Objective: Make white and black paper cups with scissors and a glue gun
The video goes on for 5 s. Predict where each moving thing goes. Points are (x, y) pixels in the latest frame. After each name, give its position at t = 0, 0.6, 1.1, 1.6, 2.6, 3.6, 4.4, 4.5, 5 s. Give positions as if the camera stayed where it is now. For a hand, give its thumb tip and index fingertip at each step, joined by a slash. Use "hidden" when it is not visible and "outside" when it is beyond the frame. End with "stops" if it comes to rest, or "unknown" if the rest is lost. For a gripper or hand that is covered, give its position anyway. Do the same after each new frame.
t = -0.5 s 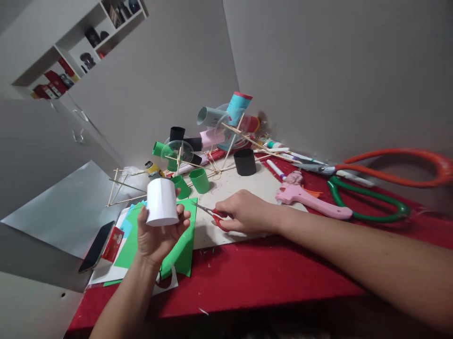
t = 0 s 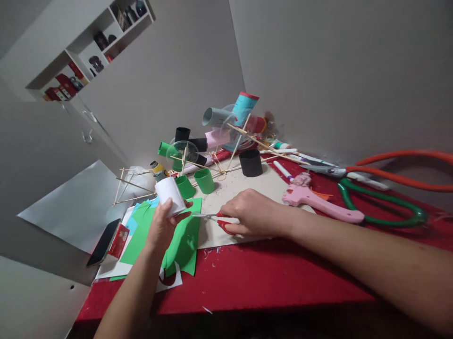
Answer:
white paper cup: (170, 196) (198, 211) (212, 216) (220, 228) (182, 208) (189, 211) stops
small red-handled scissors: (216, 218) (227, 186) (221, 197) (226, 195) (217, 221) (211, 226) stops
left hand: (173, 198)/(177, 192) (193, 217)/(205, 207) (227, 230)/(212, 201) (207, 218)/(230, 223) (170, 207)/(193, 197) (180, 206)/(200, 203) stops
right hand: (226, 225)/(228, 221) (216, 197)/(212, 192) (209, 207)/(206, 202) (218, 208)/(212, 208) (218, 234)/(225, 229) (218, 234)/(222, 226) (219, 235)/(222, 225) (219, 235)/(222, 226) (219, 232)/(226, 228)

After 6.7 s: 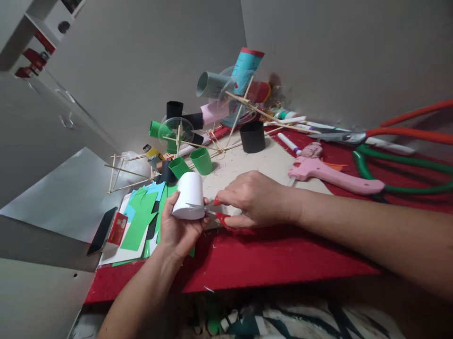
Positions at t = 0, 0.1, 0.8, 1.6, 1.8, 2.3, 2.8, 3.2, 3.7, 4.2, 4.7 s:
white paper cup: (189, 196) (189, 195) (189, 196) (189, 196) (188, 196) (188, 195) (185, 194) (171, 192) (167, 193) (182, 203) (161, 193)
small red-handled scissors: (212, 209) (212, 208) (213, 209) (213, 209) (214, 209) (213, 205) (213, 204) (214, 194) (217, 190) (217, 210) (228, 212)
left hand: (178, 192)/(197, 187) (179, 191)/(197, 187) (180, 192)/(195, 187) (181, 192)/(194, 187) (181, 191)/(195, 188) (180, 191)/(194, 188) (177, 192)/(189, 189) (164, 191)/(176, 185) (161, 192)/(172, 185) (178, 211)/(188, 190) (155, 192)/(167, 185)
right hand: (220, 217)/(221, 203) (220, 216)/(222, 204) (221, 216)/(229, 207) (222, 214)/(229, 207) (223, 213)/(229, 207) (222, 208)/(230, 204) (220, 207)/(226, 202) (220, 199)/(226, 196) (222, 193)/(230, 196) (225, 213)/(228, 214) (242, 214)/(248, 220)

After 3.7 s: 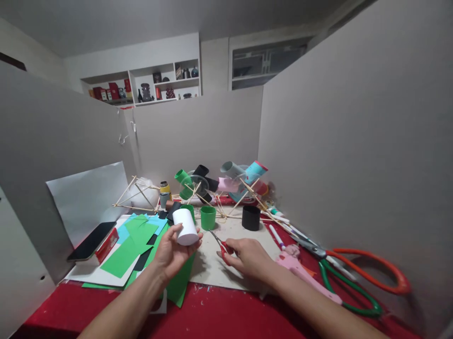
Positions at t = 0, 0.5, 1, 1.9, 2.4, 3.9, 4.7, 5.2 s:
white paper cup: (185, 227) (201, 241) (182, 225) (180, 222) (187, 226) (203, 224) (245, 219) (254, 223)
small red-handled scissors: (222, 245) (217, 262) (226, 268) (226, 260) (220, 246) (237, 235) (214, 299) (205, 300)
left hand: (184, 224)/(189, 222) (200, 245)/(205, 233) (181, 221)/(186, 220) (174, 215)/(188, 220) (187, 221)/(191, 220) (218, 238)/(205, 219) (257, 233)/(243, 217) (266, 240)/(253, 219)
right hand: (225, 249)/(230, 255) (224, 267)/(224, 271) (238, 275)/(241, 284) (233, 267)/(241, 279) (214, 253)/(227, 266) (226, 235)/(226, 233) (216, 325)/(231, 322) (207, 331)/(219, 321)

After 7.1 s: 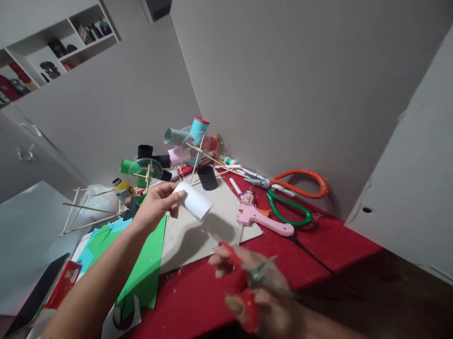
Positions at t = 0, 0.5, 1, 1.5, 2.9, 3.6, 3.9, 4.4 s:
white paper cup: (194, 201) (195, 215) (198, 215) (177, 243) (141, 239) (147, 241) stops
small red-handled scissors: (248, 279) (244, 216) (234, 213) (210, 233) (170, 249) (171, 256) stops
left hand: (186, 192)/(185, 195) (185, 207)/(188, 203) (183, 222)/(179, 194) (187, 276)/(195, 223) (134, 233)/(153, 229) (141, 235)/(159, 231) stops
right hand: (217, 302)/(216, 256) (223, 223)/(228, 203) (221, 218)/(218, 205) (205, 238)/(189, 236) (175, 257)/(179, 251) (177, 261)/(183, 254) (178, 261)/(185, 254) (179, 261)/(188, 255)

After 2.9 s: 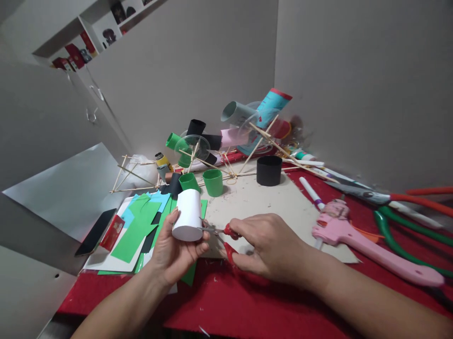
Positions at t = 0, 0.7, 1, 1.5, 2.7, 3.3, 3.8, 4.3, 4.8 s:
white paper cup: (188, 216) (193, 219) (195, 220) (196, 219) (196, 221) (196, 220) (197, 219) stops
left hand: (182, 207)/(200, 208) (188, 211)/(204, 211) (190, 211)/(206, 212) (191, 211)/(208, 213) (190, 214)/(208, 214) (194, 213)/(205, 213) (196, 213)/(204, 214) (196, 214)/(207, 216) (199, 215)/(205, 216)
right hand: (227, 246)/(231, 241) (227, 250)/(233, 245) (228, 251)/(235, 246) (229, 251)/(239, 247) (229, 248)/(239, 244) (232, 247)/(242, 243) (234, 244)/(244, 244) stops

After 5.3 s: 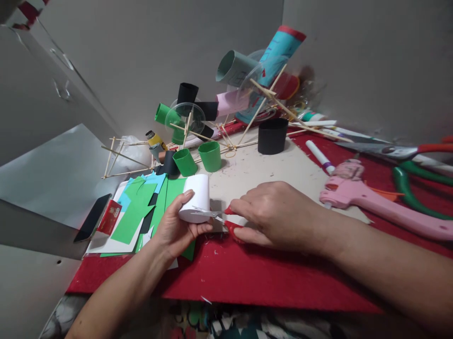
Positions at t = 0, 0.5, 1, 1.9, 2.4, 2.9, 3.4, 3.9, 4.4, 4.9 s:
small red-handled scissors: (222, 218) (223, 218) (224, 217) (224, 212) (222, 215) (224, 215) (224, 215) (224, 217) (222, 214) (226, 201)
left hand: (195, 193)/(201, 192) (196, 194)/(203, 195) (197, 194)/(202, 194) (191, 189)/(197, 191) (193, 191)/(202, 193) (194, 191)/(203, 194) (195, 192)/(200, 193) (198, 193)/(202, 195) (194, 190)/(198, 191) (206, 198)/(204, 190)
right hand: (233, 225)/(241, 217) (234, 225)/(245, 220) (235, 224)/(247, 220) (237, 219)/(246, 217) (234, 223)/(243, 220) (234, 221)/(244, 218) (235, 224)/(245, 220) (235, 225)/(247, 221) (234, 219)/(245, 221) (234, 209)/(241, 211)

